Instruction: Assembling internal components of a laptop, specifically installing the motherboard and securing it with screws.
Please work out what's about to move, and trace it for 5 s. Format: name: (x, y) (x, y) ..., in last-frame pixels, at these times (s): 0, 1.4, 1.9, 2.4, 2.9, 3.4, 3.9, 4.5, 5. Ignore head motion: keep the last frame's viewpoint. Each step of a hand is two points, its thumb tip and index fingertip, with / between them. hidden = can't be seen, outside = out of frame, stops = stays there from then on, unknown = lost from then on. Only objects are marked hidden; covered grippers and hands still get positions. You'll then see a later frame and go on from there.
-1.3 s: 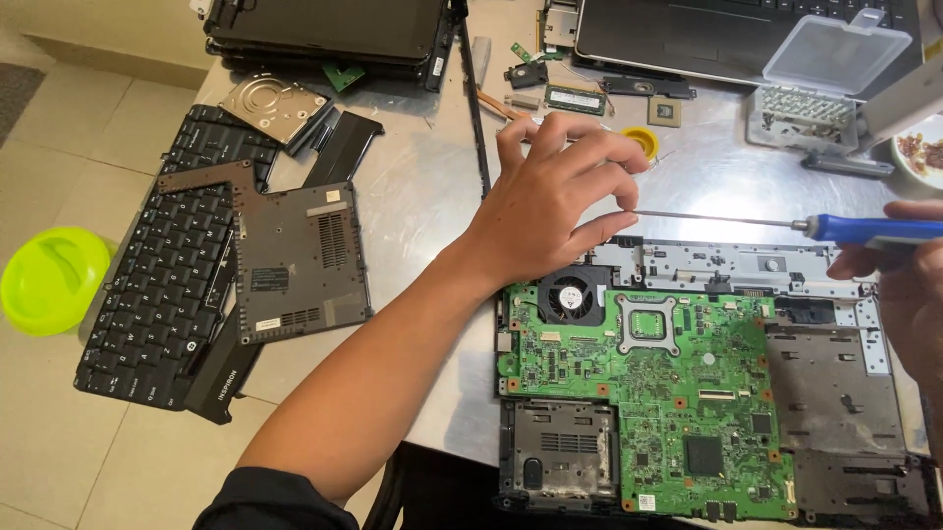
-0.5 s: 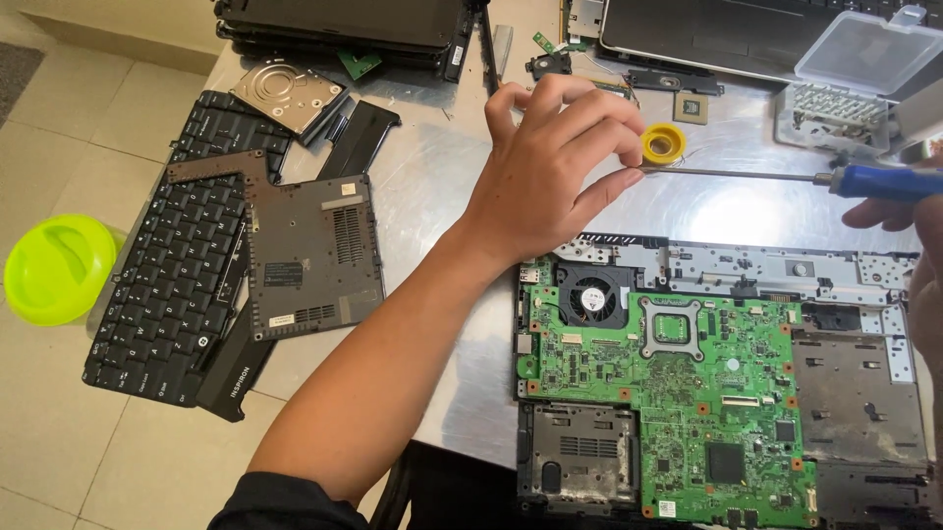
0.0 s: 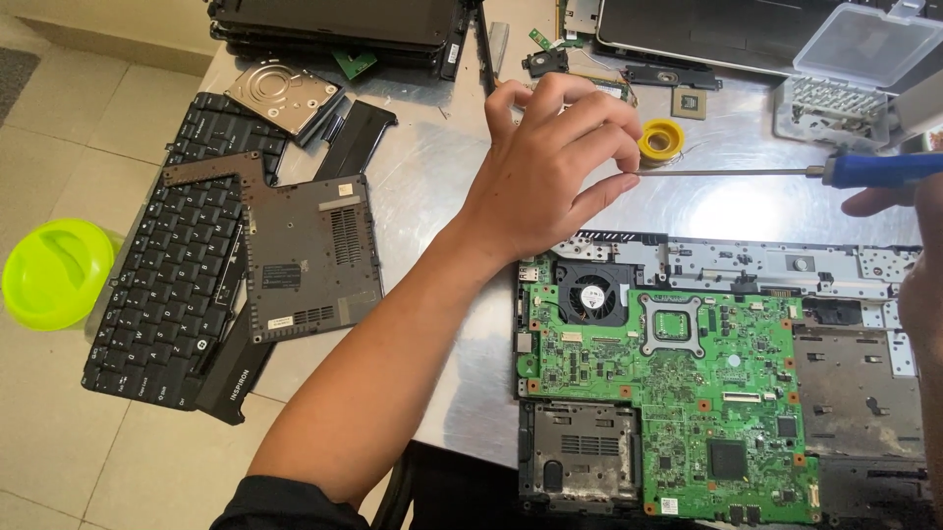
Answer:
blue-handled screwdriver: hidden (732, 243) (776, 228) (780, 227) (775, 232) (765, 236) (748, 251) (738, 248) (614, 241)
left hand: (636, 173)/(625, 172) (557, 265)/(579, 212) (572, 265)/(581, 250) (587, 257)/(578, 251) (592, 261)/(575, 245) (591, 264)/(577, 245) (565, 257)/(573, 230) (557, 250)/(579, 229) (562, 257)/(579, 225)

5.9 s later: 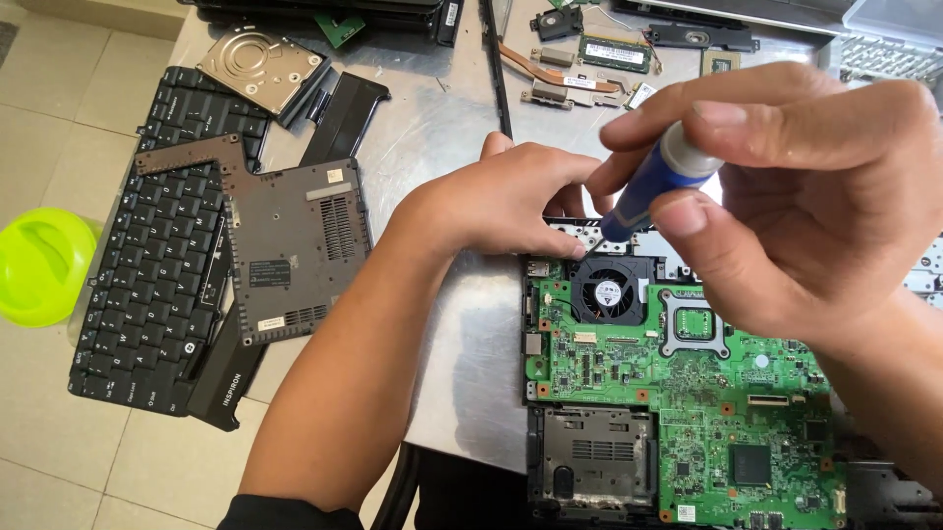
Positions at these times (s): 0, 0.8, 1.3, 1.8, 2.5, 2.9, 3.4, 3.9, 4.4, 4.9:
blue-handled screwdriver: (645, 188) (649, 207) (686, 224) (661, 205) (642, 196) (642, 201) (680, 191) (654, 187) (679, 182) (672, 181)
left hand: (581, 253)/(590, 217) (581, 254)/(599, 218) (591, 249)/(606, 225) (590, 249)/(602, 225) (591, 246)/(605, 222) (593, 235)/(585, 212) (603, 223)/(641, 187) (635, 259)/(643, 212) (633, 238)/(663, 201) (623, 236)/(644, 202)
right hand: (680, 206)/(705, 113) (685, 232)/(704, 154) (728, 244)/(778, 173) (743, 218)/(752, 145) (693, 208)/(706, 141) (658, 224)/(698, 145) (697, 201)/(788, 126) (708, 191)/(737, 122) (690, 199)/(776, 115) (649, 219)/(754, 130)

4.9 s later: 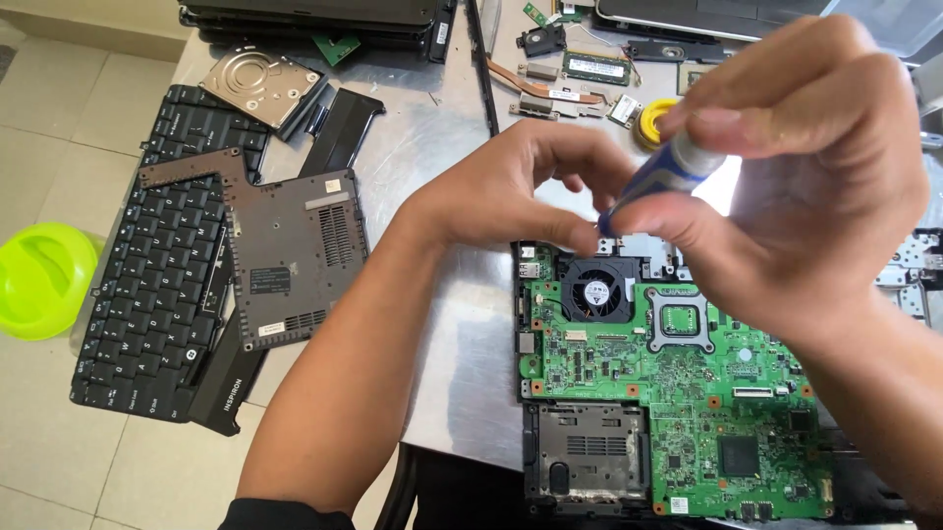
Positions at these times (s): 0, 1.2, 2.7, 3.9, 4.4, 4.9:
blue-handled screwdriver: (648, 183) (649, 185) (665, 216) (643, 224) (797, 116) (744, 298)
left hand: (608, 237)/(628, 206) (616, 261)/(630, 224) (608, 246)/(625, 207) (623, 273)/(614, 222) (611, 137)/(611, 95) (427, 43)/(411, 97)
right hand: (629, 219)/(720, 135) (642, 214)/(709, 151) (657, 278)/(752, 160) (683, 245)/(692, 179) (894, 81)/(826, 53) (875, 283)/(795, 257)

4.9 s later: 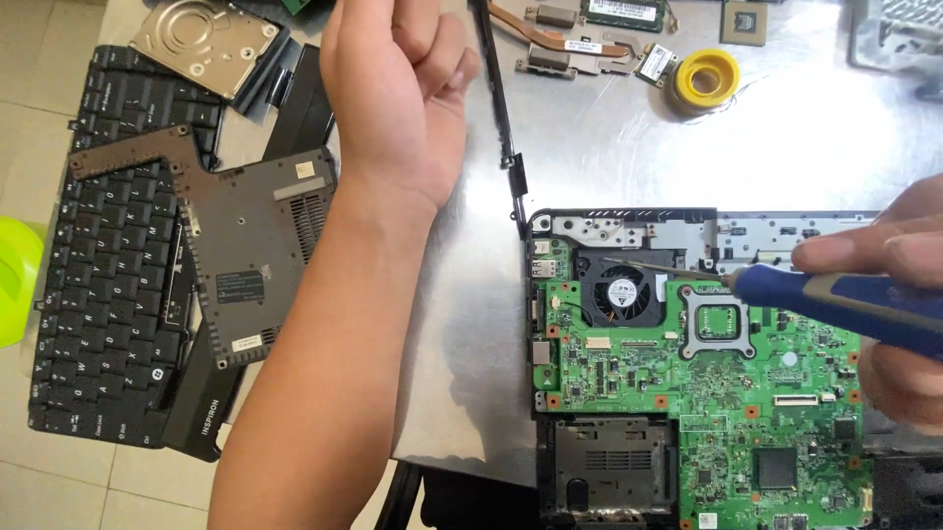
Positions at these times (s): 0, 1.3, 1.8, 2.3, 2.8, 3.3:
blue-handled screwdriver: (788, 290) (751, 254) (742, 249) (738, 245) (735, 245) outside
left hand: outside/(380, 47) outside/(381, 56) outside/(373, 45) outside/(375, 44) outside/(373, 30) outside
right hand: outside/(858, 243) (822, 288)/(804, 225) (756, 273)/(753, 207) (742, 287)/(754, 217) (731, 280)/(905, 185) outside

